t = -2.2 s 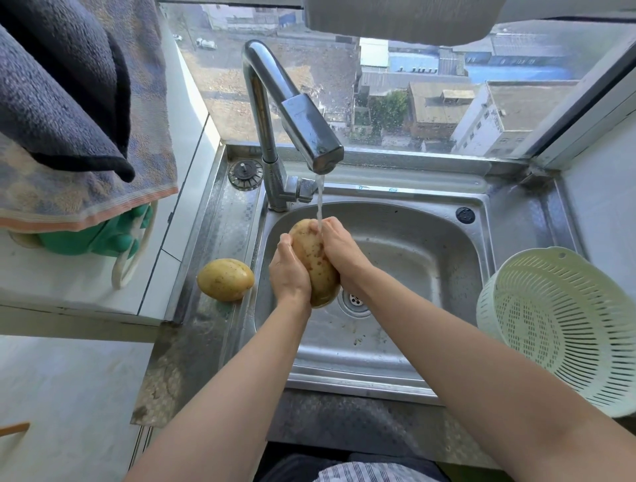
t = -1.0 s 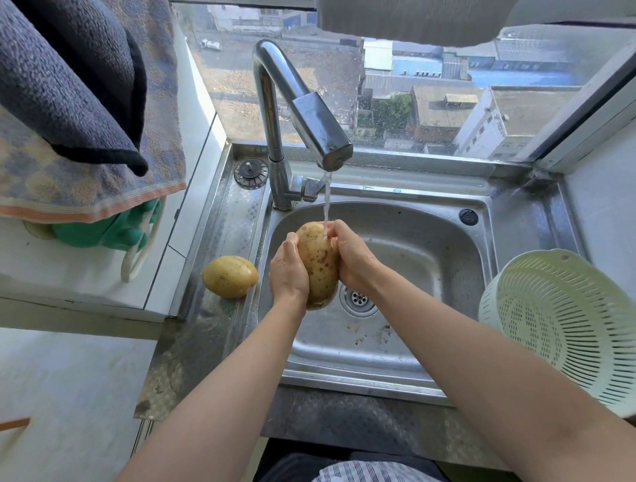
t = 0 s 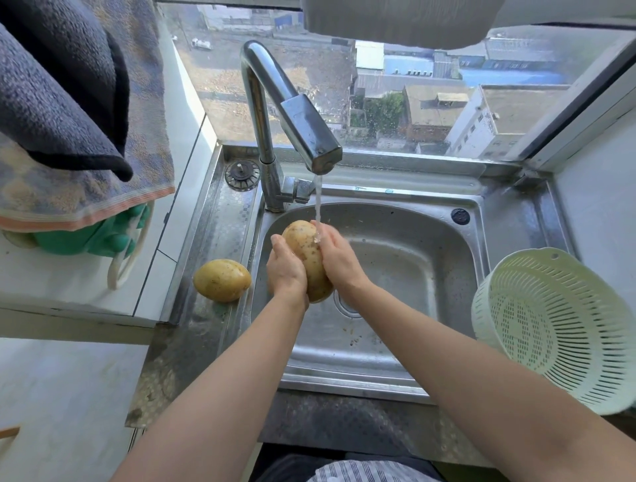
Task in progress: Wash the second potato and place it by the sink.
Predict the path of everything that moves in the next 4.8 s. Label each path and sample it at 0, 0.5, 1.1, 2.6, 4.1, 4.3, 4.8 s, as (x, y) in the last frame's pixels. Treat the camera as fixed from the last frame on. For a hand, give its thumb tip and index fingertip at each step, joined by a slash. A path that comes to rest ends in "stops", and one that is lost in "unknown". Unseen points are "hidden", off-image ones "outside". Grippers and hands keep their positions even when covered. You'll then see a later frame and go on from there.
large spotted potato: (308, 259) (322, 266) (321, 246) (324, 244) (332, 243) (318, 246) (308, 255)
left hand: (275, 234)/(295, 241) (309, 216)/(324, 227) (295, 223)/(308, 228) (295, 230)/(299, 225) (326, 231)/(319, 239) (299, 245)/(326, 258) (295, 231)/(306, 240)
right hand: (315, 228)/(310, 224) (323, 225)/(310, 240) (299, 221)/(323, 213) (333, 214)/(332, 226) (340, 220)/(350, 217) (307, 221)/(329, 208) (309, 206)/(302, 210)

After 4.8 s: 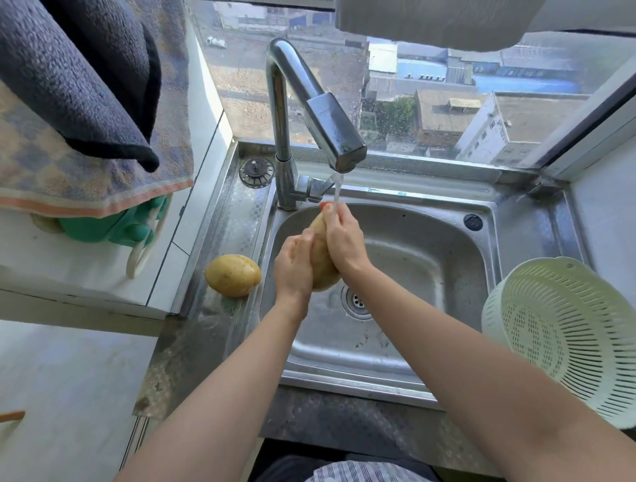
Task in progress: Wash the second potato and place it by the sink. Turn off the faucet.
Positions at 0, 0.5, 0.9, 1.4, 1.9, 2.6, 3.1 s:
large spotted potato: (321, 253) (329, 261) (333, 264) (310, 288) (217, 335) (202, 338) hidden
chrome faucet lever handle: (319, 188) (319, 188) (319, 188) (319, 188) (319, 188) (319, 188) (334, 182)
left hand: (309, 228)/(319, 238) (340, 234)/(331, 249) (345, 235)/(336, 243) (332, 275)/(302, 269) (249, 334)/(201, 326) (278, 254)/(281, 250) (294, 194)/(281, 188)
right hand: (324, 205)/(316, 208) (348, 217)/(331, 220) (347, 225)/(333, 224) (331, 260)/(315, 265) (272, 304)/(264, 312) (344, 240)/(332, 244) (332, 185)/(319, 184)

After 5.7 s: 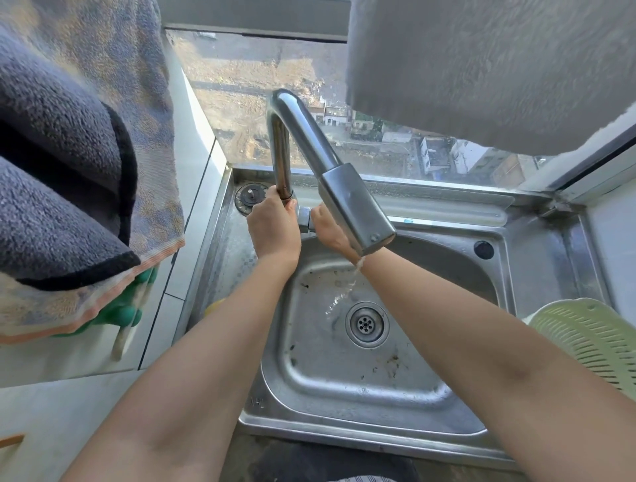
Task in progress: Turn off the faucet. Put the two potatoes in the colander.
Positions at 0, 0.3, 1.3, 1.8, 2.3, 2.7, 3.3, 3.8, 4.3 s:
large spotted potato: hidden hidden (217, 396) (206, 368) (389, 337) (587, 362) (611, 373) (574, 368) (566, 402)
smaller smooth yellow potato: (216, 309) (216, 309) (228, 317) (238, 297) (462, 313) (575, 379) (562, 392) (586, 387) hidden
left hand: (284, 197)/(285, 202) (282, 200)/(280, 200) (232, 374)/(190, 363) (231, 375)/(190, 347) (427, 346)/(370, 312) (630, 382)/(552, 332) (635, 403)/(578, 343) (589, 387)/(548, 350) (567, 359)/(545, 363)

